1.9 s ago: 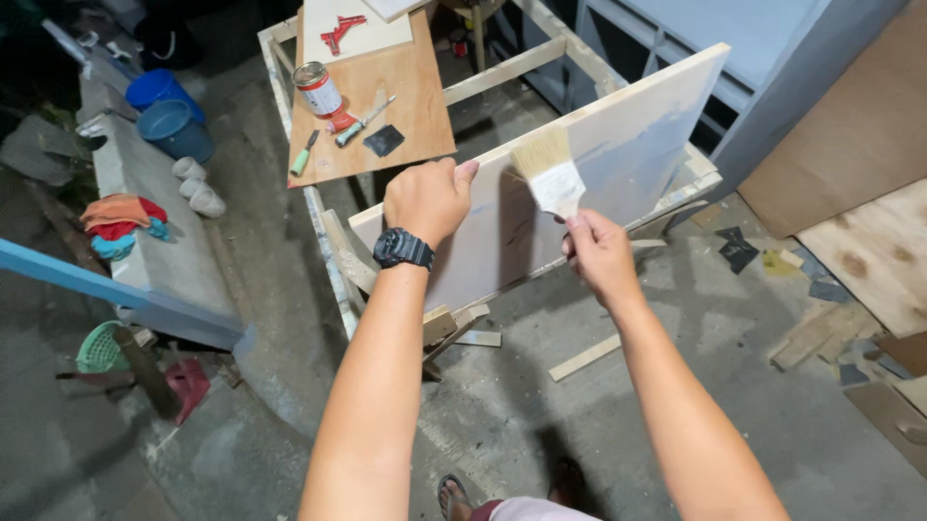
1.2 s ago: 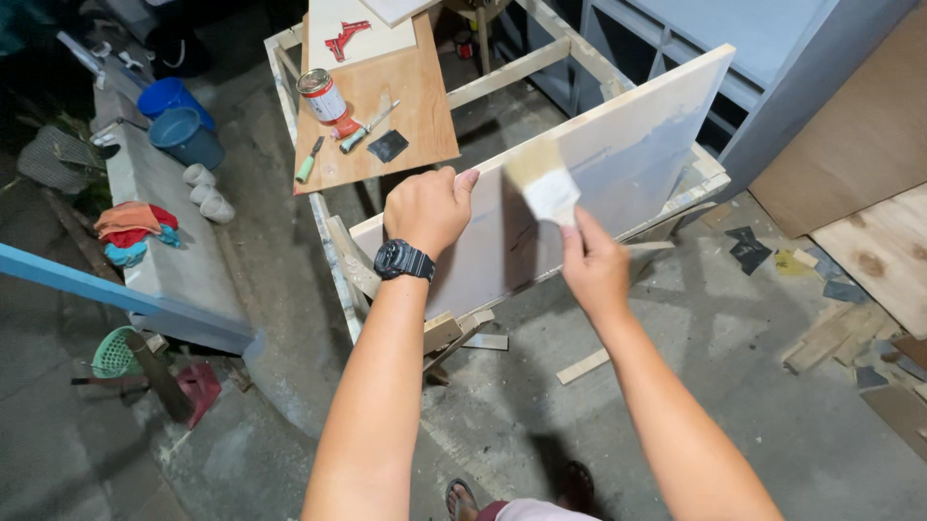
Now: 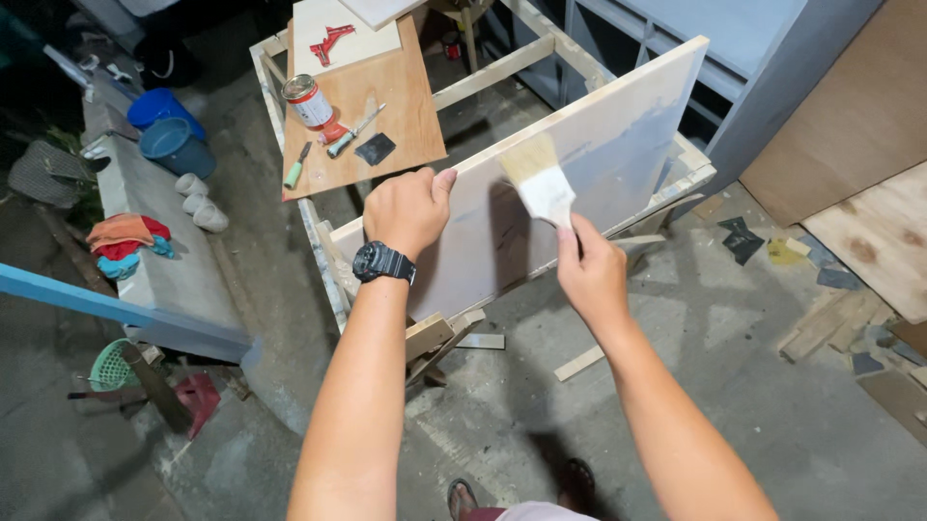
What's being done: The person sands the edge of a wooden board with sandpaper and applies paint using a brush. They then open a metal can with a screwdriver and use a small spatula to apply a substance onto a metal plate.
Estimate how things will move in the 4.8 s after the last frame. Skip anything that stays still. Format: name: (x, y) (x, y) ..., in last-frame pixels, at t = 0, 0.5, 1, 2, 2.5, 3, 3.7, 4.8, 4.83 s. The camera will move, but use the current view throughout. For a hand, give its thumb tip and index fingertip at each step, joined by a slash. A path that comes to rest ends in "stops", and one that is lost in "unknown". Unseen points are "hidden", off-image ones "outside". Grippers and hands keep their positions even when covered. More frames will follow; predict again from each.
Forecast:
large pale wooden board with blue paint smears: (536, 195) (522, 195) (505, 195) (520, 196) (547, 185) (534, 178) stops
wide paintbrush: (545, 190) (530, 288) (517, 331) (537, 318) (522, 307) (505, 324) (506, 347) (432, 245) (431, 252)
left hand: (451, 178)/(429, 206) (441, 171)/(432, 197) (385, 214)/(372, 234) (406, 223)/(395, 218) (432, 210)/(420, 212) (392, 178)/(425, 198) (399, 191)/(417, 182) (409, 190)/(417, 198) (410, 190)/(418, 198)
right hand: (566, 243)/(561, 229) (547, 314)/(550, 313) (522, 334)/(528, 343) (545, 343)/(551, 354) (539, 340)/(540, 344) (514, 341)/(518, 342) (507, 351)/(518, 358) (451, 299)/(448, 289) (449, 303)/(448, 296)

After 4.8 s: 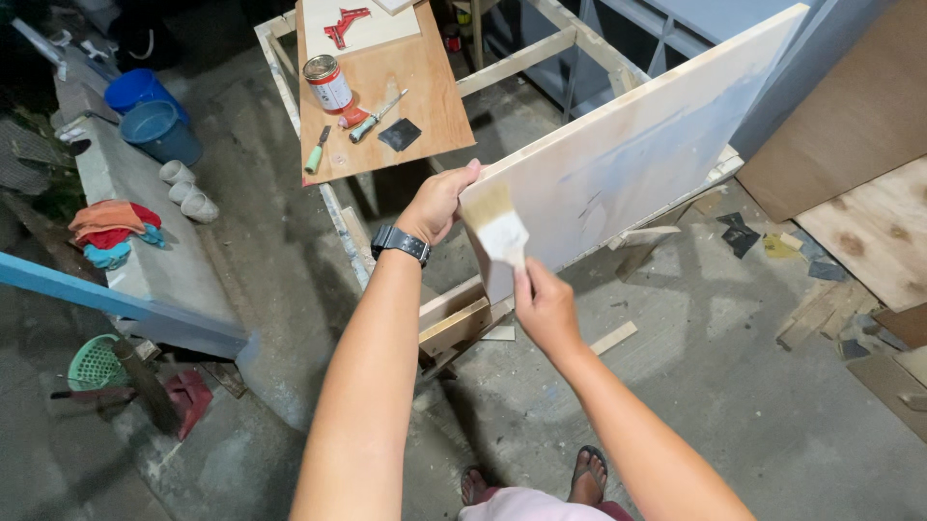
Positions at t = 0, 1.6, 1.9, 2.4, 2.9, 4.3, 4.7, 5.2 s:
large pale wooden board with blue paint smears: (617, 162) (624, 159) (634, 163) (632, 164) (640, 160) (642, 159) (642, 161) (648, 165)
wide paintbrush: (501, 233) (560, 300) (542, 172) (499, 142) (503, 139) (501, 137) (505, 138) (505, 145)
left hand: (489, 168)/(492, 177) (489, 172)/(502, 177) (492, 177)/(504, 175) (486, 180)/(489, 187) (628, 427)/(563, 433) (350, 269)/(337, 287) unknown
right hand: (521, 285)/(517, 279) (571, 340)/(583, 354) (552, 222)/(561, 218) (517, 192)/(517, 171) (523, 189)/(522, 167) (519, 190)/(521, 173) (525, 190)/(524, 172) (525, 198)/(524, 176)

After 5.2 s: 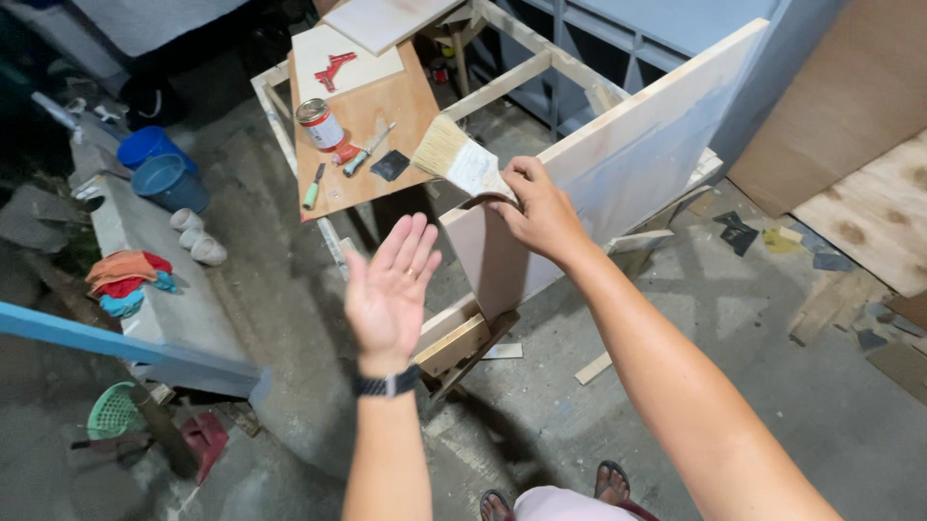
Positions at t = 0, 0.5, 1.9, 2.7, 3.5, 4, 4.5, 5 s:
large pale wooden board with blue paint smears: (605, 171) (607, 166) (594, 167) (595, 160) (603, 158) (597, 165) (585, 171) (574, 170)
wide paintbrush: (471, 165) (519, 154) (546, 194) (557, 270) (604, 331) (615, 170) (686, 130) (678, 241)
left hand: (343, 261)/(408, 228) (450, 213)/(463, 204) (438, 215)/(459, 209) (429, 213)/(451, 214) (431, 214)/(452, 216) (426, 219)/(450, 222) (420, 218)/(438, 218) (410, 214)/(430, 231)
right hand: (495, 213)/(492, 192) (517, 209)/(533, 177) (563, 253)/(561, 255) (576, 309)/(580, 312) (610, 339)/(619, 348) (630, 216)/(628, 222) (698, 187)/(696, 196) (688, 261)/(688, 273)

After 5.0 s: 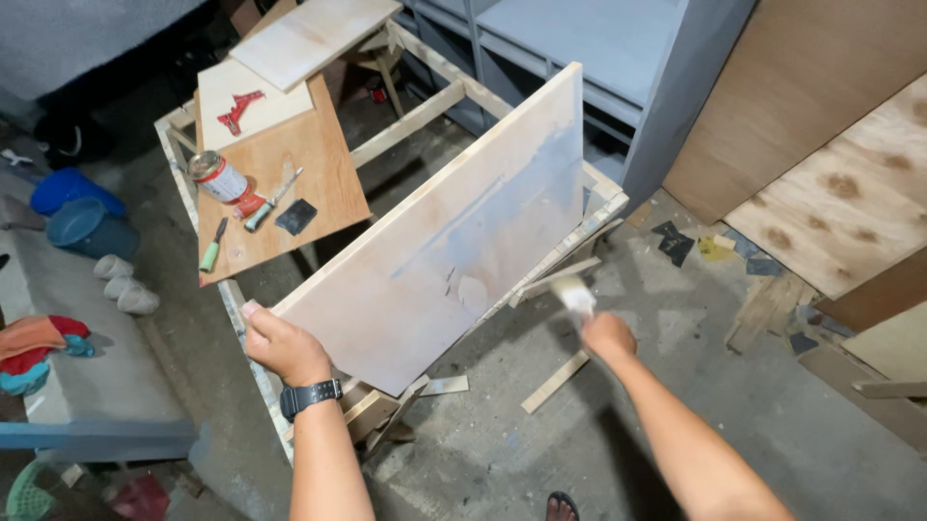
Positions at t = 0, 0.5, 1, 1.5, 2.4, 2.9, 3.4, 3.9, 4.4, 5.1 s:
large pale wooden board with blue paint smears: (446, 243) (444, 246) (447, 258) (438, 263) (415, 302) (314, 363) (280, 382) (315, 370) (361, 351) (328, 405)
wide paintbrush: (577, 297) (565, 284) (362, 231) (291, 260) (305, 286) (158, 367) (141, 395) (290, 430) (315, 497) outside
left hand: (255, 317)/(284, 330) (250, 317)/(282, 321) (253, 326)/(280, 349) (235, 361)/(268, 367) (228, 366)/(262, 378) (106, 456)/(156, 452) (75, 485)/(124, 483) (199, 476)/(188, 479) (265, 482)/(253, 485) outside
right hand: (585, 320)/(590, 329) (568, 305)/(579, 310) (452, 235)/(425, 196) (417, 235)/(397, 226) (424, 273)/(407, 267) (304, 331)/(286, 314) (281, 360)/(261, 340) (388, 412)/(360, 402) (385, 510)/(387, 498) outside

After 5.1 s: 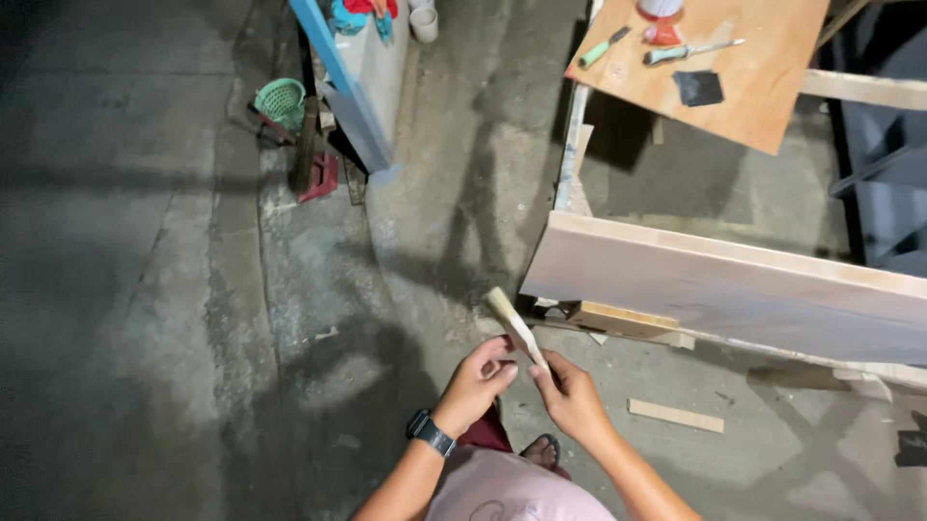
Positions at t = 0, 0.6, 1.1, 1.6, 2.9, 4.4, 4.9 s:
wide paintbrush: (519, 329) (444, 203) (585, 95) (704, 25) (725, 17) stops
green-handled chisel: (603, 48) (603, 48) (603, 48) (603, 48) (549, 108) (629, 357) (706, 361)
left hand: (512, 368)/(516, 352) (422, 248)/(433, 239) (429, 186)/(441, 193) (491, 113)/(493, 126) (488, 104)/(488, 112) (522, 295)/(567, 284) (551, 313)/(561, 291)
right hand: (534, 375)/(528, 360) (434, 239)/(437, 236) (537, 112)/(544, 114) (669, 39)/(695, 35) (531, 101)/(538, 95) (636, 337)/(642, 326) (741, 336)/(747, 335)

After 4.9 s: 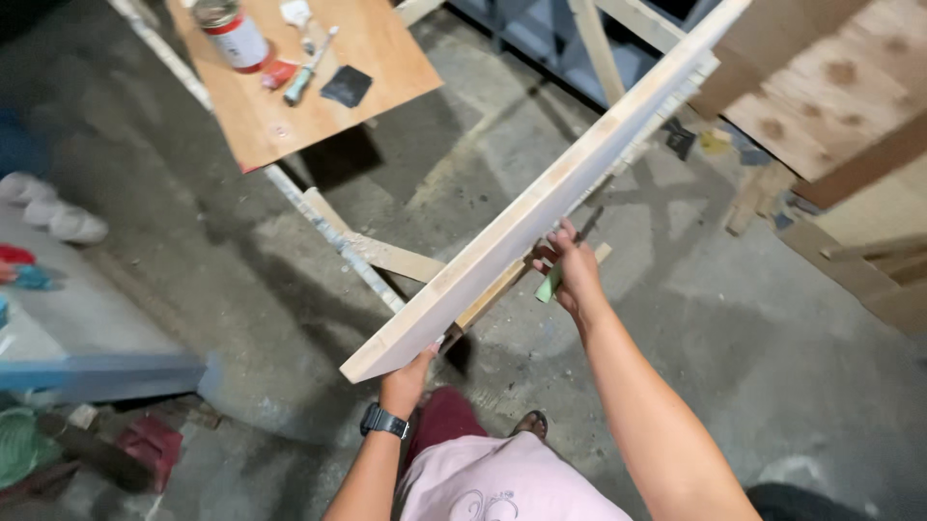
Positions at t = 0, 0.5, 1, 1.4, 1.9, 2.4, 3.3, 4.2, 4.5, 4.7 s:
large pale wooden board with blue paint smears: (543, 210) (550, 190) stops
green-handled chisel: (562, 268) (563, 254) (567, 270) (584, 256) (580, 253) (552, 254) (546, 248) stops
left hand: (445, 354)/(432, 332) (443, 351)/(422, 328) (484, 347)/(484, 359) (522, 297)/(505, 291) (523, 303)/(505, 293) (522, 302)/(508, 294) (521, 303)/(507, 293) (515, 290)/(506, 290) (517, 292)/(507, 291) (525, 295)/(510, 289)
right hand: (561, 235)/(562, 226) (563, 223)/(561, 213) (566, 247)/(570, 224) (574, 246)/(565, 252) (603, 271)/(583, 259) (567, 263)/(548, 260) (563, 230)/(572, 223) (557, 237)/(569, 230) (559, 239)/(570, 232) (569, 241)/(573, 233)

